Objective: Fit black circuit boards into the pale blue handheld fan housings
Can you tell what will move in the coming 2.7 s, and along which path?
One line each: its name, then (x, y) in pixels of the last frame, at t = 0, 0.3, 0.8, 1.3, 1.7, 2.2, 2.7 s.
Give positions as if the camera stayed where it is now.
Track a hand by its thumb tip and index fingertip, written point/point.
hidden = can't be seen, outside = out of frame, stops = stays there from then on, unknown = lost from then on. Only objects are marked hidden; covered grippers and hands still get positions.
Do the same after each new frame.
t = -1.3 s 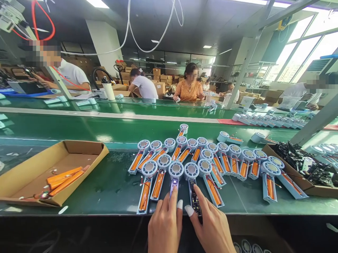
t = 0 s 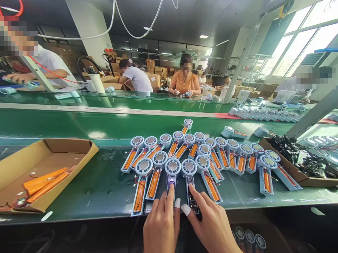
right hand: (191, 204)/(189, 186) (191, 204)/(189, 186) (194, 205)/(191, 185) (195, 210)/(191, 191) (194, 211)/(191, 192) (194, 212)/(191, 191) (197, 213)/(192, 190)

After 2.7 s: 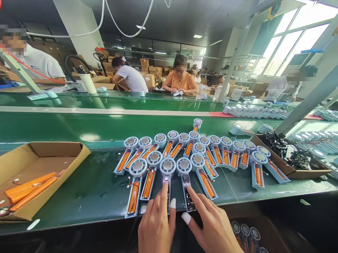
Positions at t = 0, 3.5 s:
black circuit board: (166, 195) (172, 184)
left hand: (167, 202)/(167, 182) (168, 186)/(167, 177)
right hand: (192, 210)/(187, 188) (180, 201)/(172, 190)

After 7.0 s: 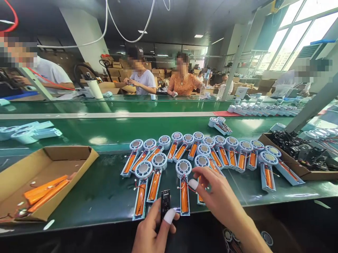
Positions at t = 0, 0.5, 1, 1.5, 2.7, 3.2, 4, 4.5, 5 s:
pale blue handheld fan housing: (184, 185) (185, 185) (185, 185) (184, 185) (184, 189) (183, 187) (185, 188) (182, 192) (179, 199)
black circuit board: (165, 204) (167, 201) (172, 185) (166, 196) hidden (174, 194) (176, 197) (166, 196) (168, 200)
left hand: (169, 208)/(170, 203) (171, 203)/(167, 194) (179, 181)/(178, 178) (175, 193)/(174, 189) unknown
right hand: (192, 188)/(188, 179) (190, 184)/(183, 184) (189, 185)/(188, 180) (188, 188)/(180, 190) (184, 189)/(177, 190) (183, 189)/(177, 192) (182, 191)/(177, 192) (192, 194)/(182, 194) (174, 187)/(176, 180)

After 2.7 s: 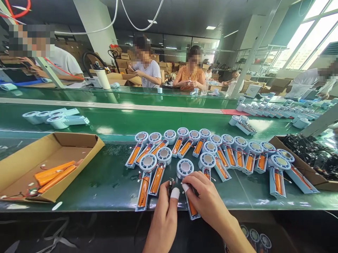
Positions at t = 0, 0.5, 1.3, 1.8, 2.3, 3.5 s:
pale blue handheld fan housing: (188, 185) (187, 183) (189, 184) (186, 188) (183, 195) (181, 192)
black circuit board: hidden (177, 188) (179, 192) (169, 190) (171, 194) (168, 196)
right hand: (188, 185)/(181, 185) (187, 185)/(180, 188) (186, 187)/(181, 187) (197, 191)/(186, 190) (179, 183)/(181, 175) (182, 188)/(174, 193)

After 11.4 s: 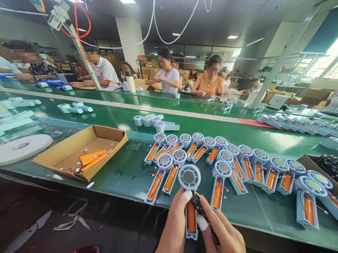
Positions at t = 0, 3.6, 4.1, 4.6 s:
pale blue handheld fan housing: (190, 197) (188, 179) stops
black circuit board: (199, 207) (184, 188) stops
left hand: (188, 190)/(192, 184) (224, 210)/(222, 191) (201, 202)/(201, 196) (192, 203)/(198, 194)

